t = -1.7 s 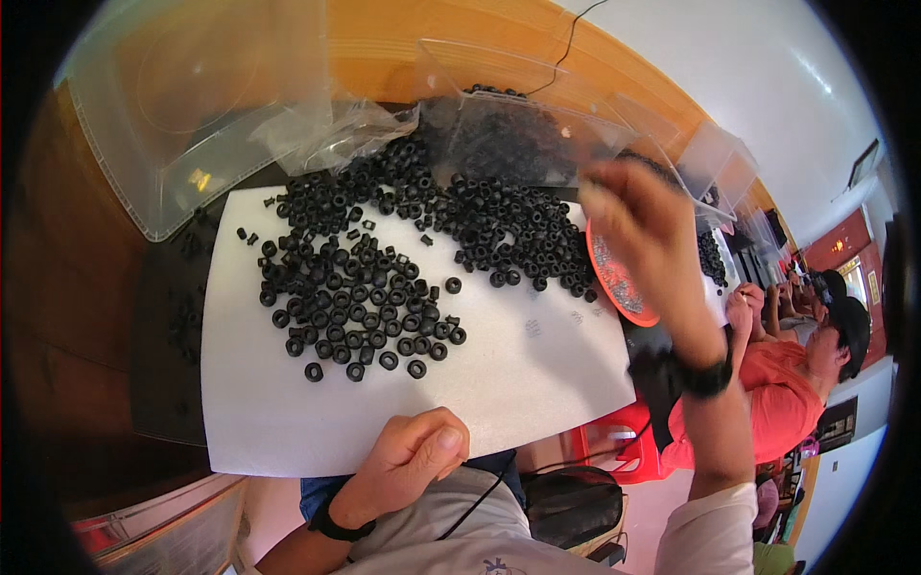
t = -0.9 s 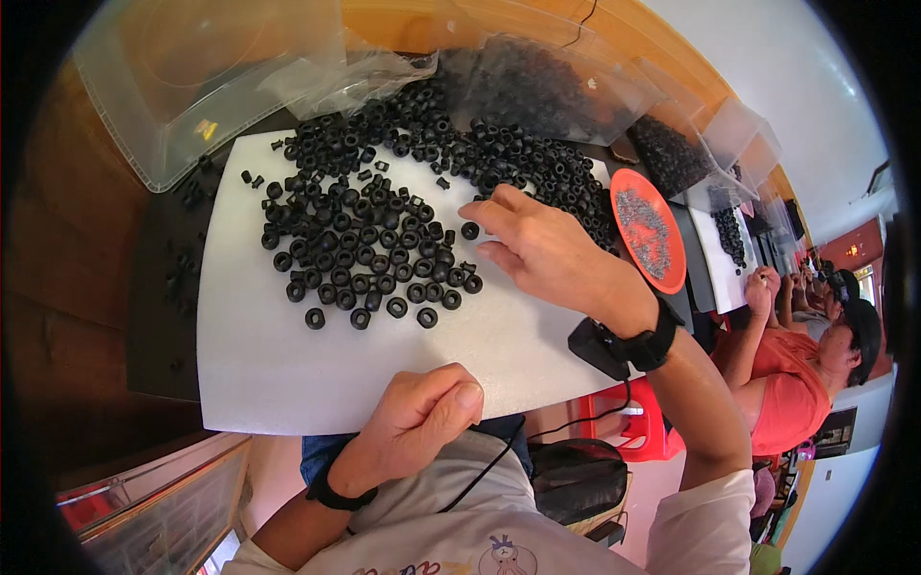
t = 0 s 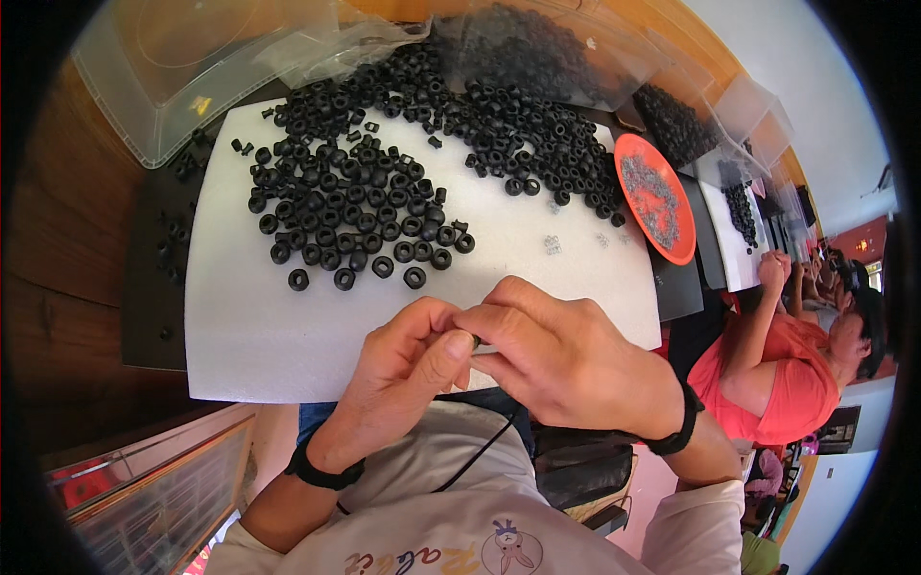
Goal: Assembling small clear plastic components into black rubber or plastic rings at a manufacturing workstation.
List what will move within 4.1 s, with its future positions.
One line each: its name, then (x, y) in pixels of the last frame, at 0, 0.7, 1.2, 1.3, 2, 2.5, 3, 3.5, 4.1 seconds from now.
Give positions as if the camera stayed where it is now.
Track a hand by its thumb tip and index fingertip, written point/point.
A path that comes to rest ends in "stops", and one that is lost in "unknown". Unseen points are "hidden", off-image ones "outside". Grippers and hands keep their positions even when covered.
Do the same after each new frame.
black plastic ring: (473, 342) (460, 337) (457, 337) (456, 338) (451, 332) (432, 315) (427, 314) (408, 311) (414, 316)
small silvery spring: (551, 244) (551, 244) (554, 244) (553, 245) (508, 270) (446, 305) (417, 293) (395, 294) hidden
left hand: (463, 334)/(468, 336) (446, 334)/(463, 338) (445, 336)/(461, 339) (444, 337)/(460, 340) (434, 325)/(454, 334) (411, 300)/(448, 314) (401, 294)/(452, 303) (384, 293)/(431, 328) (387, 301)/(438, 320)
right hand: (490, 357)/(477, 320) (572, 221)/(561, 209) (575, 253)/(569, 243) (576, 254)/(569, 242) (576, 267)/(574, 257) (475, 295)/(469, 299) (449, 292)/(442, 298) (423, 290)/(409, 296) (438, 345)/(418, 299)

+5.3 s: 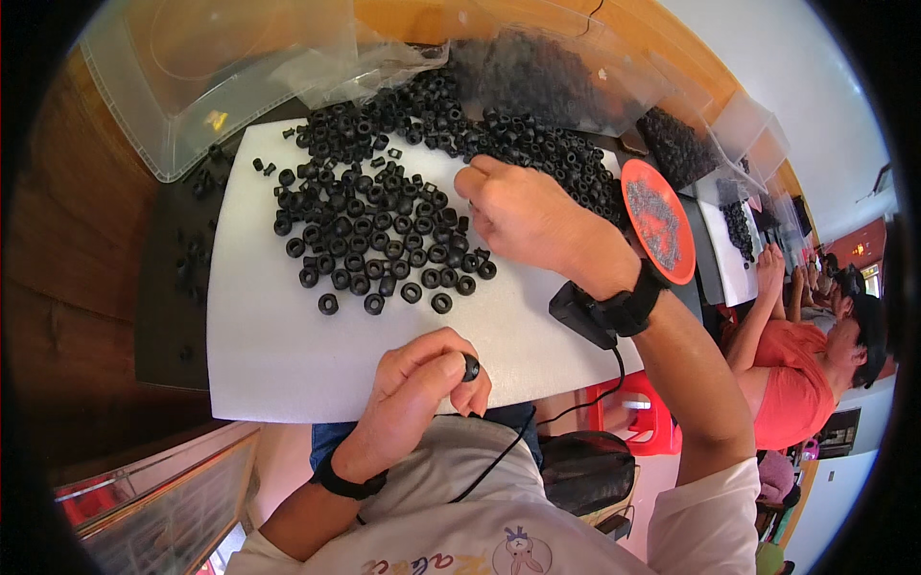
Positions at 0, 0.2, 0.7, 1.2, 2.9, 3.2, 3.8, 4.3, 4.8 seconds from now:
black plastic ring: (469, 368) (460, 363) (468, 360) (479, 370) (494, 402) (488, 403) (482, 370) (483, 350) (487, 336)
small black plastic insert: (490, 201) (496, 207) (510, 363) (505, 378) hidden hidden (490, 379) (490, 352) hidden
left hand: (456, 360)/(474, 381) (449, 351)/(469, 372) (452, 345)/(465, 378) (465, 349)/(465, 393) (489, 369)/(487, 413) (485, 369)/(487, 415) (464, 339)/(474, 391) (462, 339)/(491, 369) (465, 333)/(488, 341)
right hand: (489, 215)/(479, 198) (503, 219)/(504, 207) (514, 378)/(516, 353) (501, 400)/(515, 364) (492, 428)/(491, 375) (486, 436)/(490, 382) (479, 400)/(494, 354) (490, 374)/(490, 340) (483, 359)/(488, 310)

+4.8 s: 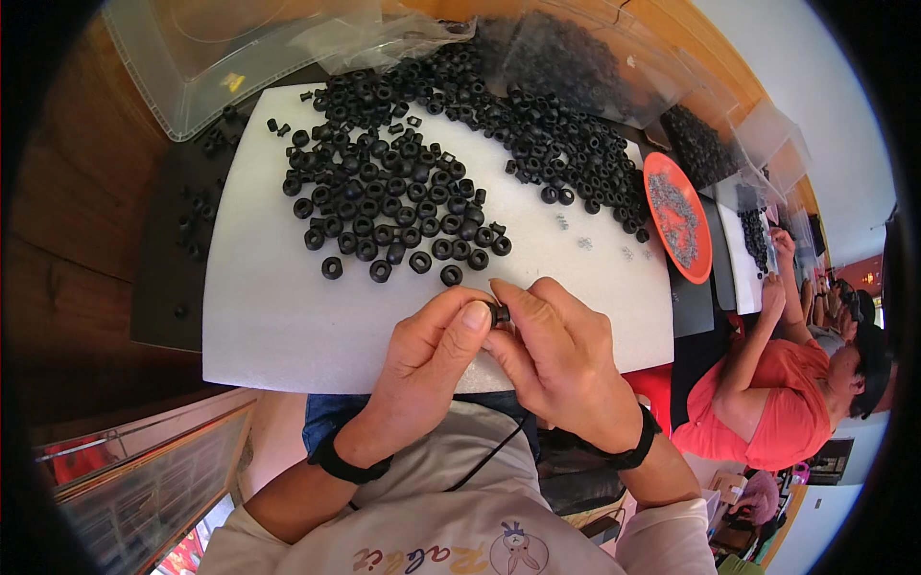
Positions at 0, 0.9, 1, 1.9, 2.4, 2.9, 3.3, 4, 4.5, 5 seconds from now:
black plastic ring: (548, 194) (548, 194) (548, 194) (548, 194) (548, 194) (548, 194) (550, 192) (530, 208) (534, 219) (507, 323)
left hand: (474, 307)/(498, 319) (485, 310)/(495, 309) (482, 309)/(492, 307) (477, 303)/(494, 315) (491, 330)/(513, 329) (497, 333)/(513, 338) (495, 336)/(513, 340) (494, 338)/(512, 346) (491, 327)/(511, 338) (498, 328)/(506, 321)
right hand: (490, 338)/(500, 285) (489, 335)/(504, 279) (487, 334)/(502, 279) (491, 337)/(496, 288) (604, 155)/(603, 134) (614, 128)/(600, 99) (565, 207)/(563, 183) (550, 208)/(540, 193) (547, 229)/(546, 211) (518, 348)/(509, 311)

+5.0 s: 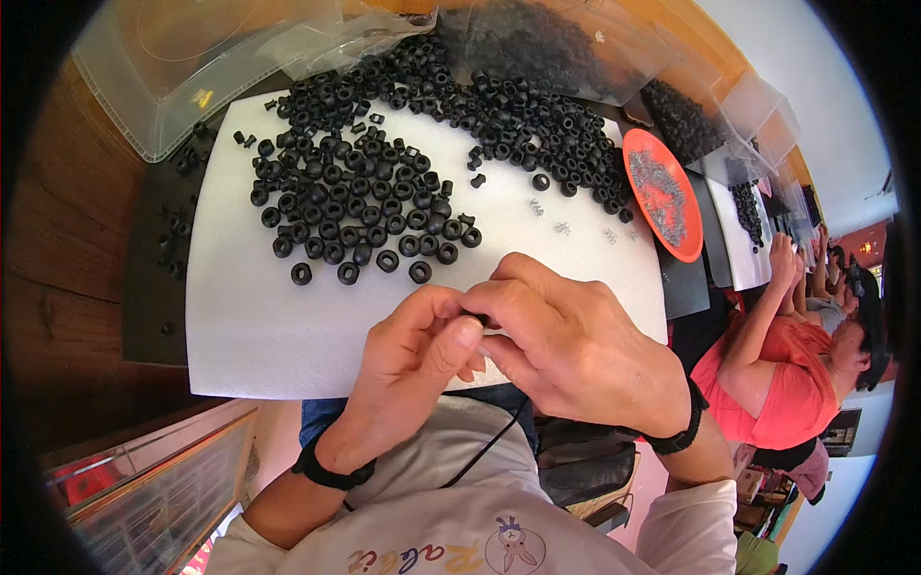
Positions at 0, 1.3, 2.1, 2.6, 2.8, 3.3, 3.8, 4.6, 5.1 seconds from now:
black plastic ring: (476, 319) (462, 342) (465, 344) (466, 341) (468, 341) (468, 342) stops
small black plastic insert: (478, 180) (478, 180) (496, 203) stops
left hand: (468, 324)/(479, 316) (449, 338)/(471, 343) (459, 340)/(472, 348) (453, 334)/(472, 344) (453, 335)/(471, 343) (454, 336)/(472, 343) (454, 337)/(467, 348) (455, 346)/(470, 351) (455, 345)/(471, 350)
right hand: (492, 343)/(477, 306) (568, 247)/(561, 230) (518, 210)/(507, 195) (609, 214)/(606, 209) (598, 235)/(598, 230) (553, 220)/(556, 206) (545, 239)/(550, 223) (565, 221)/(559, 203) (559, 217)/(560, 209)

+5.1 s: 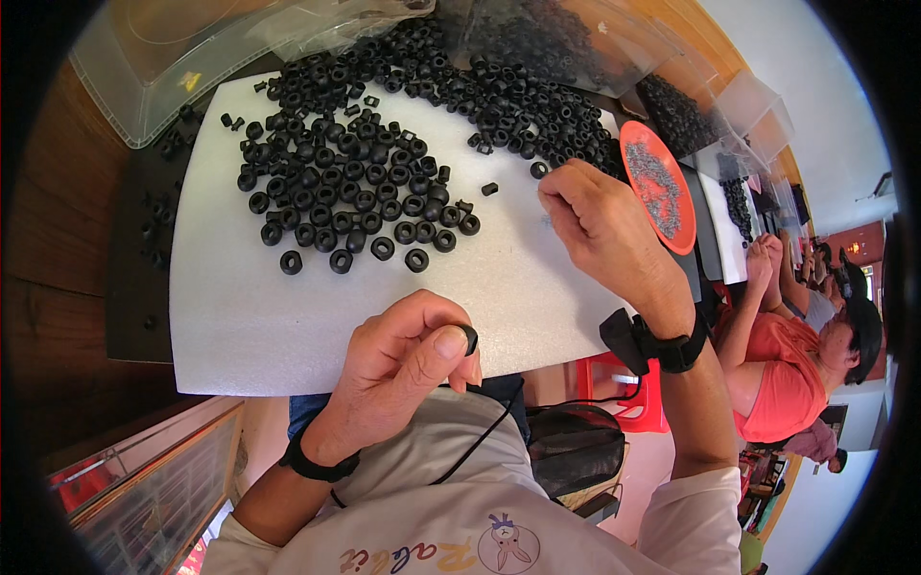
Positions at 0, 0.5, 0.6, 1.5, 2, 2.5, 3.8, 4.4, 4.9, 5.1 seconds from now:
black plastic ring: (466, 341) (466, 339) (464, 339) (464, 338) (463, 338) (464, 340) (513, 396) (505, 398) (502, 395) (499, 363)
small silvery spring: hidden hidden hidden hidden hidden hidden (387, 321) (387, 321) (400, 307) (418, 296)
left hand: (455, 337)/(471, 342) (455, 336)/(468, 344) (455, 336)/(468, 343) (454, 335)/(468, 340) (453, 336)/(468, 342) (450, 334)/(465, 345) (511, 413)/(502, 399) (508, 408)/(498, 397) (505, 408)/(496, 402) (494, 381)/(489, 380)
right hand: (558, 205)/(559, 196) (591, 224)/(589, 214) (586, 225)/(582, 210) (579, 198)/(569, 167) (593, 180)/(601, 164) (552, 221)/(548, 184) (431, 321)/(427, 301) (393, 321)/(393, 290) (428, 306)/(424, 287) (490, 268)/(468, 249)

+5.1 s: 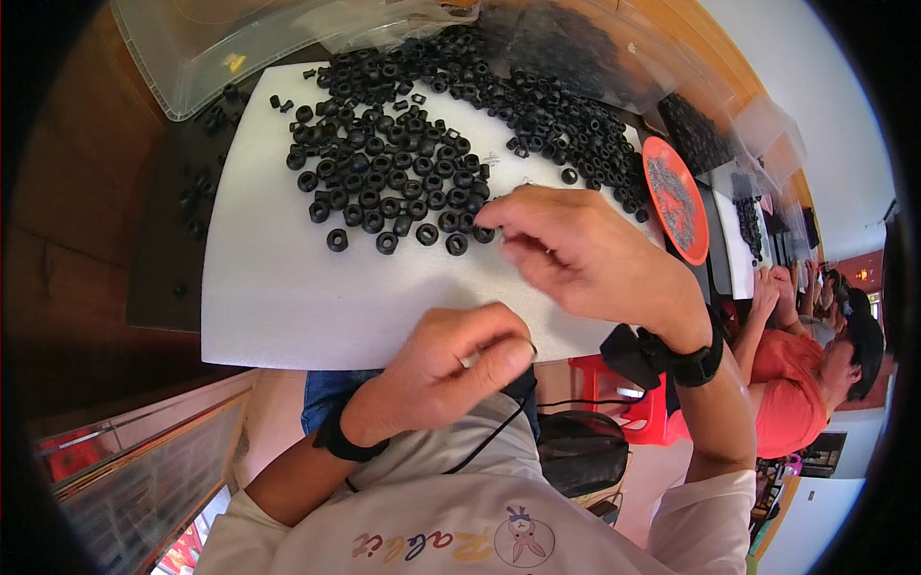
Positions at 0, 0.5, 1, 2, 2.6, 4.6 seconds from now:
black plastic ring: (530, 349) (485, 276) (478, 274) (481, 285) (474, 280) (470, 295)
small black plastic insert: (523, 188) (523, 188) (523, 188) (523, 188) (523, 188) (543, 213)
small silvery spring: (456, 282) (514, 250) (491, 232) (482, 238) hidden hidden
left hand: (525, 365)/(518, 366) (458, 261)/(493, 282) (454, 258)/(488, 282) (457, 267)/(489, 293) (448, 256)/(491, 285) (452, 268)/(477, 307)
right hand: (528, 258)/(509, 238) (528, 254)/(525, 260) (513, 240)/(503, 255) (498, 243)/(490, 257) (479, 281)/(474, 258) (562, 223)/(557, 207)

